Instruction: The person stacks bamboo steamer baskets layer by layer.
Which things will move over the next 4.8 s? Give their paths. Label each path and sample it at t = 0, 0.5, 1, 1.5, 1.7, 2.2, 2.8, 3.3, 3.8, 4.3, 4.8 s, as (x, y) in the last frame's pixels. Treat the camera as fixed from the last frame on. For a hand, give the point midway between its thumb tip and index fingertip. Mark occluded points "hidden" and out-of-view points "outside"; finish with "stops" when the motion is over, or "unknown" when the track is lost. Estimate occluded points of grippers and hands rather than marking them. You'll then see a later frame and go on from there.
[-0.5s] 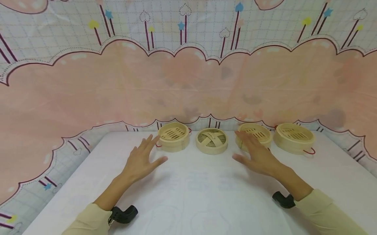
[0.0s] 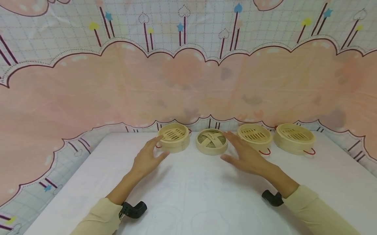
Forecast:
bamboo steamer basket with red handles: (174, 138) (174, 138) (174, 138) (174, 138) (174, 138) (174, 139) (174, 140) (175, 144) (176, 149) (178, 156) (182, 163)
left hand: (161, 144) (161, 141) (163, 142) (164, 143) (165, 143) (164, 143) (160, 144) (160, 148) (160, 153) (160, 160) (165, 167)
right hand: (218, 144) (206, 144) (199, 143) (191, 141) (189, 141) (184, 138) (182, 138) (181, 142) (183, 148) (185, 156) (190, 163)

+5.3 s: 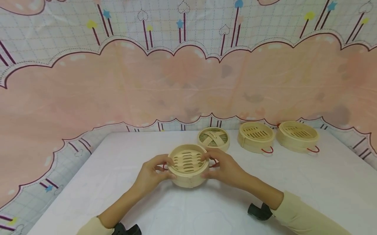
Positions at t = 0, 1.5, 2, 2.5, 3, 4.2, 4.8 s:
right hand: (198, 168) (201, 171) (201, 171) (207, 159) (231, 140) (256, 137) (257, 141)

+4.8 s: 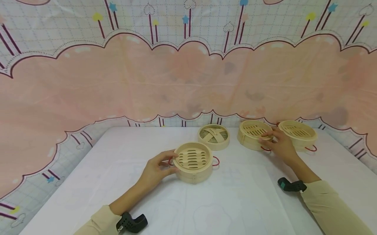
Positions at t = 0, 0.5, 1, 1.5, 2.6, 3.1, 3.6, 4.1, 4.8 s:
bamboo steamer basket with red handles: (255, 135) (255, 134) (255, 134) (253, 134) (247, 126) (236, 119) (229, 123) (220, 127) (206, 135)
right hand: (257, 138) (257, 138) (258, 138) (256, 138) (252, 131) (242, 123) (236, 127) (227, 131) (215, 139)

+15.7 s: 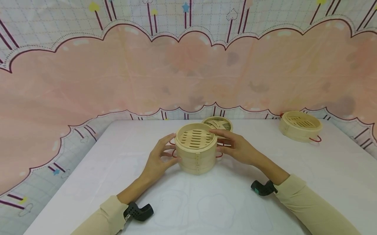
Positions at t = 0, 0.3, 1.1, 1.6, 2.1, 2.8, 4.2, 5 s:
right hand: (210, 141) (210, 141) (210, 142) (209, 141) (216, 132) (242, 117) (294, 115) (302, 126)

